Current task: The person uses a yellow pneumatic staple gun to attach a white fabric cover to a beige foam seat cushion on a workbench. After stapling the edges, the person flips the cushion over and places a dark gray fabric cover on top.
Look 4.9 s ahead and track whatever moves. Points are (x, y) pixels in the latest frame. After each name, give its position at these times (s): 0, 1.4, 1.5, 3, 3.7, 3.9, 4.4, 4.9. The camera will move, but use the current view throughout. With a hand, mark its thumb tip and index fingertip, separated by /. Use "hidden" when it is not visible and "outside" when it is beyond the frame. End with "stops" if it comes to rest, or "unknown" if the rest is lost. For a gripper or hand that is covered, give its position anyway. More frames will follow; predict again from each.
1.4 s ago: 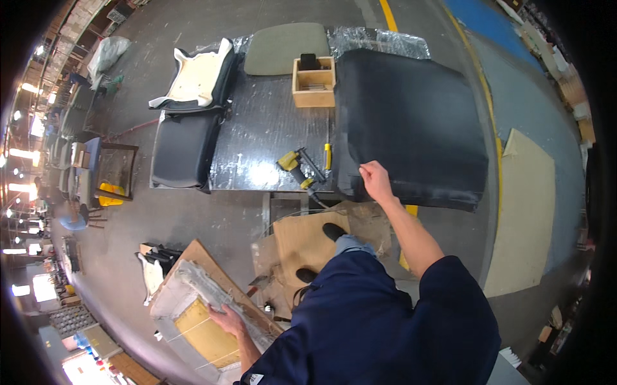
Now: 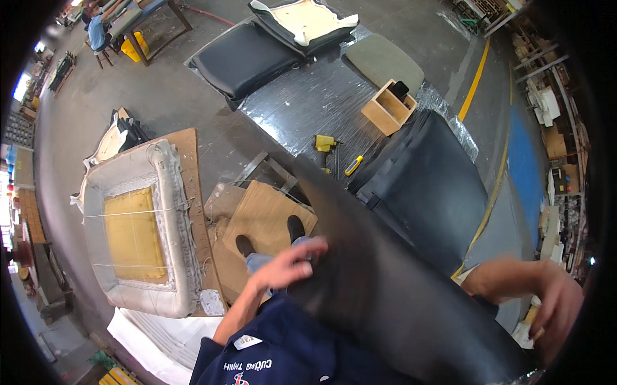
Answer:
dark gray fabric cover sheet: (405, 294) (251, 255) (246, 255) (137, 257) (44, 223) (81, 238) (127, 248) (128, 247)
left hand: (307, 272)/(317, 242) (219, 313)/(217, 313) (217, 319)/(215, 319) (150, 335)/(155, 332) (34, 276)/(38, 270) (74, 293)/(79, 291) (133, 318)/(143, 326) (123, 312)/(134, 314)

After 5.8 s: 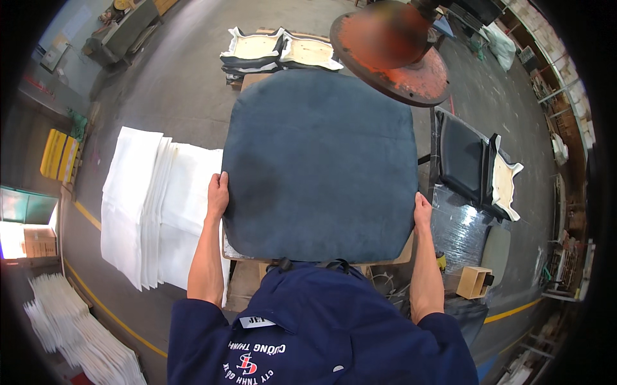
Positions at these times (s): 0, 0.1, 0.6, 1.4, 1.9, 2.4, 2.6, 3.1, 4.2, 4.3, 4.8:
left hand: (224, 172)/(227, 181) (225, 171)/(227, 181) (224, 168)/(223, 175) (222, 169)/(225, 177) (222, 171)/(225, 178) (222, 171)/(227, 176) (222, 171)/(228, 177) (222, 171)/(228, 177) (312, 255)/(320, 218) (310, 247)/(311, 210) (247, 190)/(223, 173)
right hand: (417, 193)/(412, 193) (418, 194)/(415, 192) (416, 173)/(412, 174) (415, 173)/(407, 172) (416, 176)/(408, 175) (415, 175)/(407, 173) (414, 175)/(407, 174) (416, 175)/(408, 174) (351, 255)/(353, 226) (357, 247)/(362, 218) (405, 191)/(419, 179)

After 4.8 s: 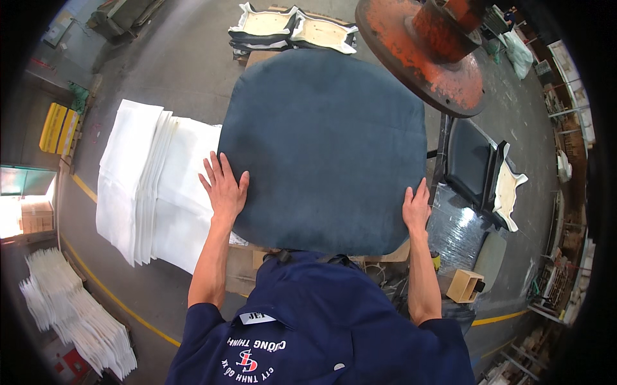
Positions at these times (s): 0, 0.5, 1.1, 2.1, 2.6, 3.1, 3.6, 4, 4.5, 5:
dark gray fabric cover sheet: (323, 151) (325, 152) (325, 152) (321, 154) (322, 152) (319, 154) (316, 154) (315, 152) (306, 157) (306, 157)
left hand: (245, 173)/(220, 154) (242, 173)/(221, 155) (242, 173)/(222, 155) (311, 241)/(314, 204) (311, 240)/(315, 208) (265, 192)/(252, 166) (268, 193)/(257, 166) (263, 192)/(253, 164) (156, 237)/(130, 221) (113, 369)/(97, 364)
right hand: (410, 189)/(425, 178) (410, 189)/(424, 177) (412, 192)/(424, 179) (354, 235)/(363, 206) (351, 235)/(360, 209) (382, 211)/(396, 192) unknown

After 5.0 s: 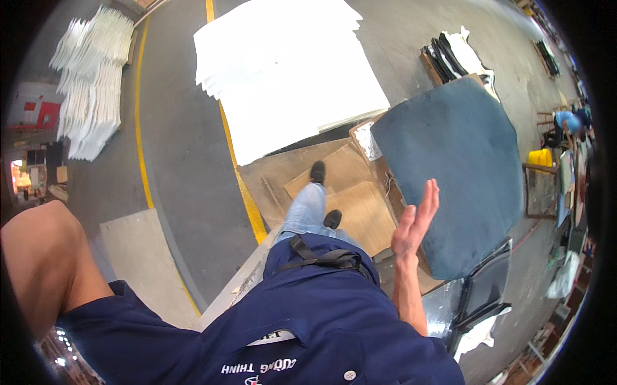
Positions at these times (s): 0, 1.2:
right hand: (409, 204)/(426, 182) (308, 133)/(308, 137)

